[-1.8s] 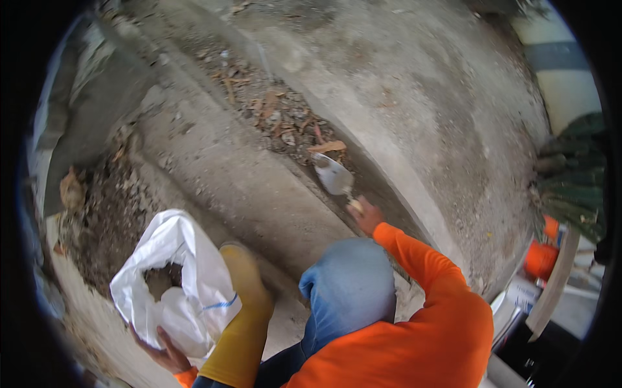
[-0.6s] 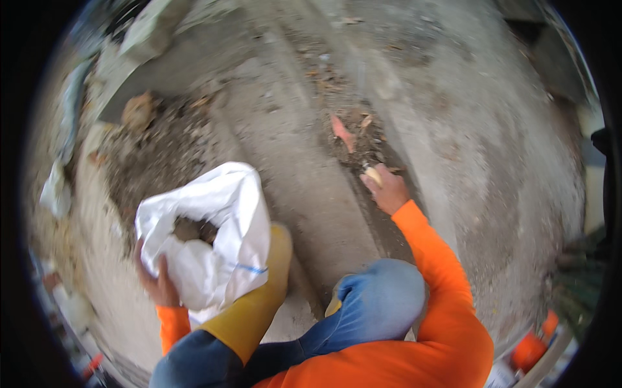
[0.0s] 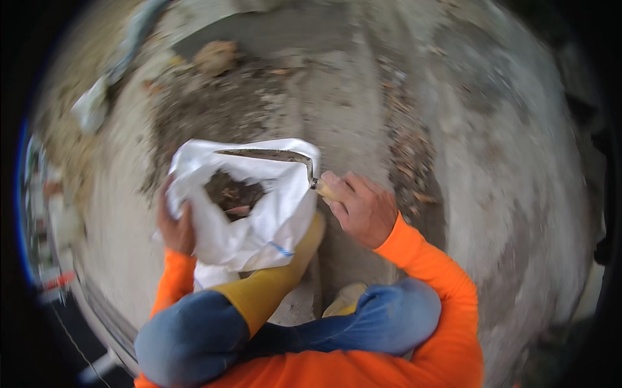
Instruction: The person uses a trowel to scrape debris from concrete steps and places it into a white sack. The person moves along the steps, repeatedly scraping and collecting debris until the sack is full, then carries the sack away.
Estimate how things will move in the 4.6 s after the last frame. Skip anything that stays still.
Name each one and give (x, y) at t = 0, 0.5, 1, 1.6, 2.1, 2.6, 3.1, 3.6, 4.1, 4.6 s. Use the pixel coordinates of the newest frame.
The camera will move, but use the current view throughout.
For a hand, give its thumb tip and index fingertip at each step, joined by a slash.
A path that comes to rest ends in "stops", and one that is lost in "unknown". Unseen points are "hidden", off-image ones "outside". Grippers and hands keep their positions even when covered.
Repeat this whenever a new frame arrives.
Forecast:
metal trowel with wooden handle: (284, 161) (425, 229) (418, 271) (408, 213) (423, 189) (262, 187) (406, 241) (397, 197) (402, 178) (416, 179)
right hand: (333, 202)/(330, 177) (409, 247)/(418, 244) (406, 286)/(411, 287) (407, 219)/(406, 221) (423, 201)/(427, 203) (302, 217)/(299, 198) (411, 253)/(407, 264) (405, 205)/(403, 212) (401, 182)/(407, 184) (413, 186)/(420, 191)

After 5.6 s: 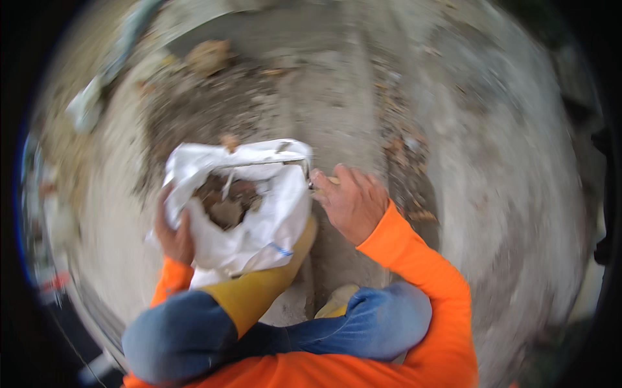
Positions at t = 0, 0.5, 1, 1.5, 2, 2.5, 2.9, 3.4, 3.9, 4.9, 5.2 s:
metal trowel with wooden handle: (280, 165) (405, 251) (403, 200) (404, 182) (254, 186) (408, 240) (410, 193) (409, 185) (422, 176) (397, 195) (395, 188)
left hand: (183, 212)/(171, 185) (171, 210)/(160, 187) (176, 215)/(164, 189) (183, 209)/(169, 183) (187, 213)/(174, 186) (167, 216)/(156, 194) (168, 212)/(158, 190) (181, 209)/(166, 188) (186, 209)/(170, 190) (192, 211)/(175, 189) (183, 214)/(171, 189)
right hand: (321, 196)/(320, 179) (402, 264)/(405, 264) (402, 210)/(403, 214) (403, 194)/(409, 197) (294, 211)/(289, 193) (405, 254)/(409, 254) (401, 209)/(409, 210) (397, 201)/(402, 200) (411, 195)/(419, 187) (390, 204)/(397, 202) (390, 196)/(398, 192)

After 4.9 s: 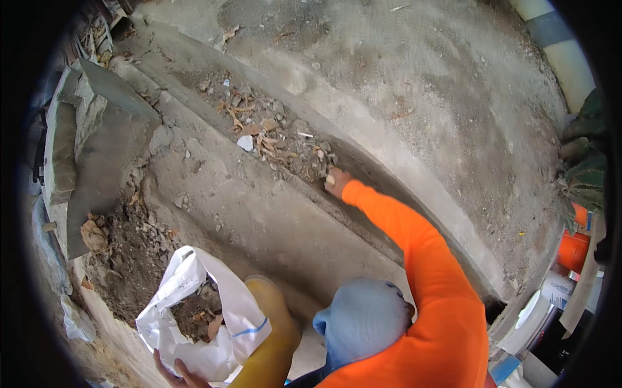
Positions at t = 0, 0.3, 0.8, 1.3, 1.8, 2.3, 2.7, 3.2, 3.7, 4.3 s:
metal trowel with wooden handle: (325, 172) (318, 167) (326, 157) (198, 279) (354, 192) (316, 161) (310, 160) (297, 145) (285, 131) (320, 158)
right hand: (326, 185)/(331, 176) (320, 178)/(324, 167) (332, 175)/(338, 161) (248, 284)/(231, 268) (364, 207)/(367, 201) (316, 165)/(322, 164) (309, 163)/(315, 160) (299, 156)/(304, 146) (290, 142)/(294, 134) (329, 179)/(336, 171)

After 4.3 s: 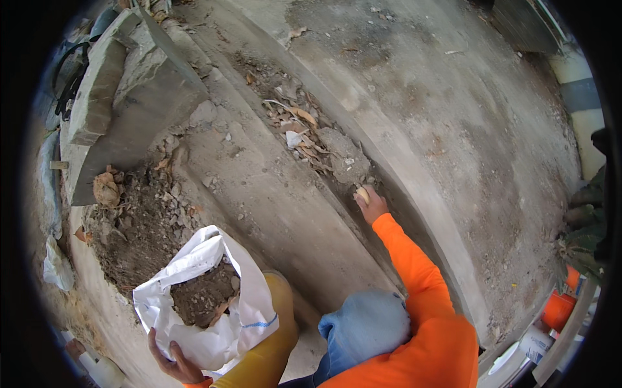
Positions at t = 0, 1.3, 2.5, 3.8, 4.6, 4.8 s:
metal trowel with wooden handle: (352, 175) (373, 191) (374, 204) (348, 166) (382, 200) (392, 239)
left hand: (171, 344)/(152, 328) (167, 331)/(150, 318) stops
right hand: (356, 197)/(363, 190) (378, 196)/(379, 203) (377, 229)/(383, 218) (354, 187)/(355, 175) (389, 233)/(394, 220) (395, 256)/(399, 249)

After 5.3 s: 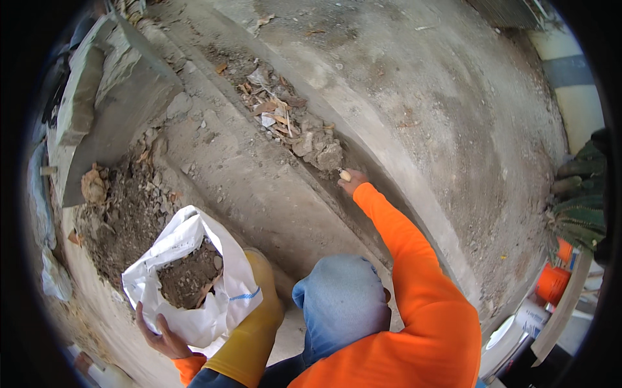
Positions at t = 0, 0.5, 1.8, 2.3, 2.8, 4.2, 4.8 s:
metal trowel with wooden handle: (332, 163) (272, 173) (309, 144) (317, 132) (256, 153) (315, 138) (260, 144)
right hand: (337, 182)/(342, 174) (296, 206)/(301, 188) (307, 148)/(316, 151) (320, 142)/(330, 145) (280, 178)/(290, 165) (313, 145)/(321, 147) (281, 171)/(290, 158)

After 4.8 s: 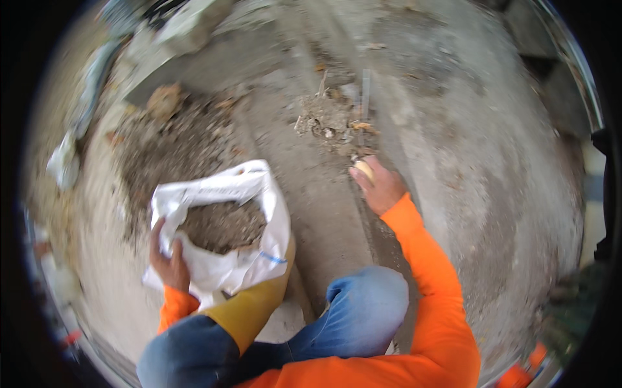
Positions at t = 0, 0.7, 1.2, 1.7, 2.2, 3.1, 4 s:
metal trowel with wooden handle: (345, 145) (388, 221) (364, 163) (374, 139) (246, 209) (362, 145) (355, 128)
left hand: (176, 241)/(163, 218) (168, 251)/(157, 231) (169, 252)/(158, 229) (172, 245)/(161, 224) (180, 244)/(168, 225) (169, 258)/(158, 237) (175, 245)/(164, 224)
right hand: (353, 174)/(362, 168) (388, 238)/(392, 236) (365, 168)/(368, 172) (377, 156)/(383, 157) (298, 219)/(289, 194) (362, 152)/(366, 151) (362, 149)/(369, 137)

